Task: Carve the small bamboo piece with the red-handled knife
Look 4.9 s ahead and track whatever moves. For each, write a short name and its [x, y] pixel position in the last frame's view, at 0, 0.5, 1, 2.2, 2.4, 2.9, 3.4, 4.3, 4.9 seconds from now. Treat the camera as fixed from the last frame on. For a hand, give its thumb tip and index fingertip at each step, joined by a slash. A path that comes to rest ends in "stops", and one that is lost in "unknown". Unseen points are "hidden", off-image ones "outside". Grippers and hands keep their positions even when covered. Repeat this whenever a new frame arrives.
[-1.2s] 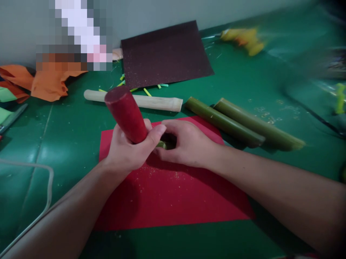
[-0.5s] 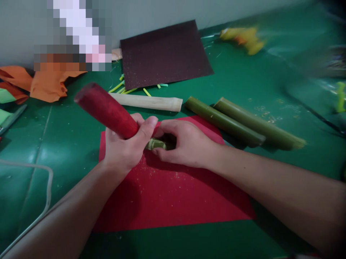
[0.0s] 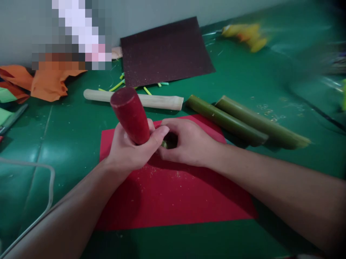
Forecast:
red-handled carving knife: [136, 125] [119, 123] [129, 125] [129, 122] [132, 125] [117, 129] [126, 123] [115, 125] [125, 121]
small notched green bamboo piece: [164, 144] [158, 144] [162, 144] [160, 144] [162, 145] [158, 144] stops
left hand: [164, 128]/[151, 142] [158, 118]/[153, 131] [165, 125]/[151, 144] [173, 121]/[149, 145] [166, 126]/[151, 145] [160, 118]/[155, 131] [170, 121]/[149, 145] [157, 116]/[151, 129] [171, 116]/[150, 142]

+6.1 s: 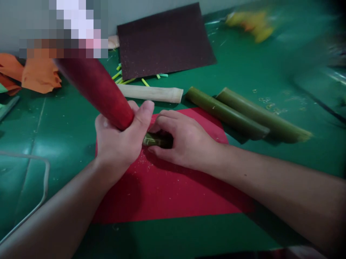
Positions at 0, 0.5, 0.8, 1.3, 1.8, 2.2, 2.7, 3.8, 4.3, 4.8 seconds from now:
red-handled carving knife: [108, 99] [124, 108] [126, 111] [111, 103] [114, 106] [121, 104] [104, 103] [105, 106] [124, 99] [124, 102]
small notched green bamboo piece: [150, 140] [154, 138] [155, 139] [151, 138] [152, 138] [151, 138] [150, 138] [156, 133] [155, 137] [155, 138]
left hand: [151, 100]/[143, 129] [159, 108]/[145, 133] [159, 112]/[148, 130] [154, 102]/[142, 130] [158, 107]/[149, 124] [157, 105]/[144, 132] [152, 94]/[144, 125] [145, 97]/[141, 123] [154, 92]/[145, 122] [156, 102]/[145, 124]
right hand: [153, 144]/[155, 138] [154, 143]/[155, 136] [153, 143]/[150, 133] [152, 144]/[154, 135] [153, 143]/[152, 134] [152, 144]/[151, 134] [153, 143]/[154, 135] [161, 137]/[154, 122] [162, 139]/[158, 127] [155, 145]/[154, 132]

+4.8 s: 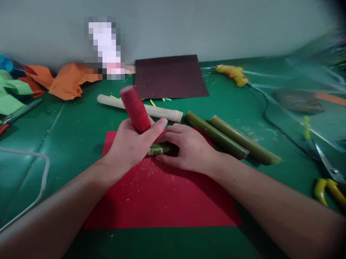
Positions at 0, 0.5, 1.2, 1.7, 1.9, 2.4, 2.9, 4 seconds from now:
red-handled carving knife: [139, 117] [124, 115] [137, 118] [140, 126] [139, 123] [116, 134] [107, 130] [127, 122]
small notched green bamboo piece: [157, 150] [155, 139] [160, 143] [161, 144] [156, 145] [154, 144] [149, 148] [148, 149]
left hand: [164, 120]/[153, 135] [152, 109]/[146, 125] [170, 120]/[154, 131] [161, 126]/[159, 122] [158, 122]/[153, 121] [143, 124]/[142, 129] [137, 124]/[136, 141] [145, 132]/[137, 143]
right hand: [157, 155]/[156, 144] [165, 138]/[163, 134] [165, 149]/[161, 137] [167, 148]/[162, 139] [170, 150]/[163, 142] [163, 151]/[163, 141] [151, 152]/[151, 145] [146, 151]/[145, 147]

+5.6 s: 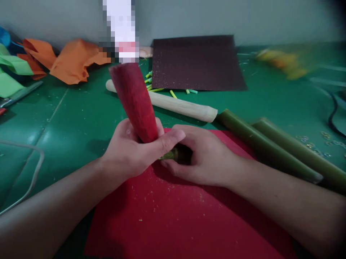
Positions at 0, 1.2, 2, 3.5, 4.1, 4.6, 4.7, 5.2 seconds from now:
red-handled carving knife: [142, 117] [218, 74] [265, 114] [219, 108] [226, 119] [225, 116] stops
small notched green bamboo piece: [169, 155] [174, 160] [170, 154] stops
left hand: [182, 129]/[160, 147] [178, 132]/[170, 130] [148, 111]/[157, 134] [151, 114]/[158, 137] [165, 119]/[165, 146] [166, 116]/[162, 142] [167, 117]/[161, 144] [168, 114]/[164, 141]
right hand: [168, 158]/[164, 150] [192, 92]/[196, 93] [176, 123]/[177, 114] [169, 122]/[179, 134] [176, 129]/[180, 142] [172, 127]/[181, 141] [171, 132]/[181, 145] [170, 130]/[179, 144]

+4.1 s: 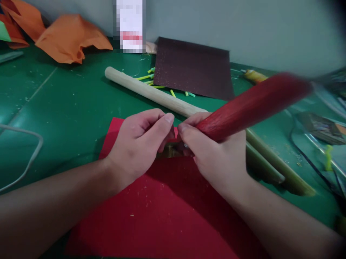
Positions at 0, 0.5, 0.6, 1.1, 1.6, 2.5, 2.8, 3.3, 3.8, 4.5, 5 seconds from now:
red-handled carving knife: [231, 119] [232, 117] [230, 116] [230, 116] [230, 118] [236, 125] [233, 122] [236, 125] [238, 126] [240, 124] [238, 127]
left hand: [171, 114]/[167, 140] [171, 111]/[164, 136] [173, 112]/[163, 138] [172, 110]/[166, 136] [175, 109]/[165, 134] [175, 108]/[169, 133] [174, 109]/[169, 133] [176, 108]/[172, 132] stops
right hand: [180, 125]/[184, 138] [176, 123]/[185, 137] [175, 127]/[184, 141] [174, 126]/[182, 140] [173, 127]/[180, 140] [177, 126]/[187, 145] [174, 130]/[187, 148] [177, 128]/[189, 146] stops

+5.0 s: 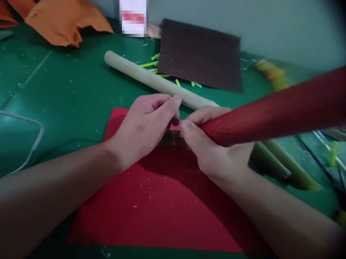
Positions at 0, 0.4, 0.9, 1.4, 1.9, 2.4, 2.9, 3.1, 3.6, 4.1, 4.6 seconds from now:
red-handled carving knife: [250, 121] [242, 120] [244, 118] [245, 118] [249, 118] [249, 117] [242, 120] [246, 120] [248, 118] [240, 122] [238, 122]
left hand: [181, 98]/[176, 125] [180, 99]/[175, 126] [184, 98]/[177, 126] [180, 99]/[174, 125] [182, 98]/[172, 127] [182, 99]/[168, 126] stops
right hand: [182, 120]/[190, 138] [175, 127]/[188, 145] [178, 124]/[189, 146] [180, 121]/[191, 142] [181, 118]/[189, 140] [181, 115]/[186, 134] [179, 118]/[186, 137] [178, 120]/[185, 140] [185, 114]/[189, 133] [180, 120]/[186, 138] [176, 125]/[187, 145]

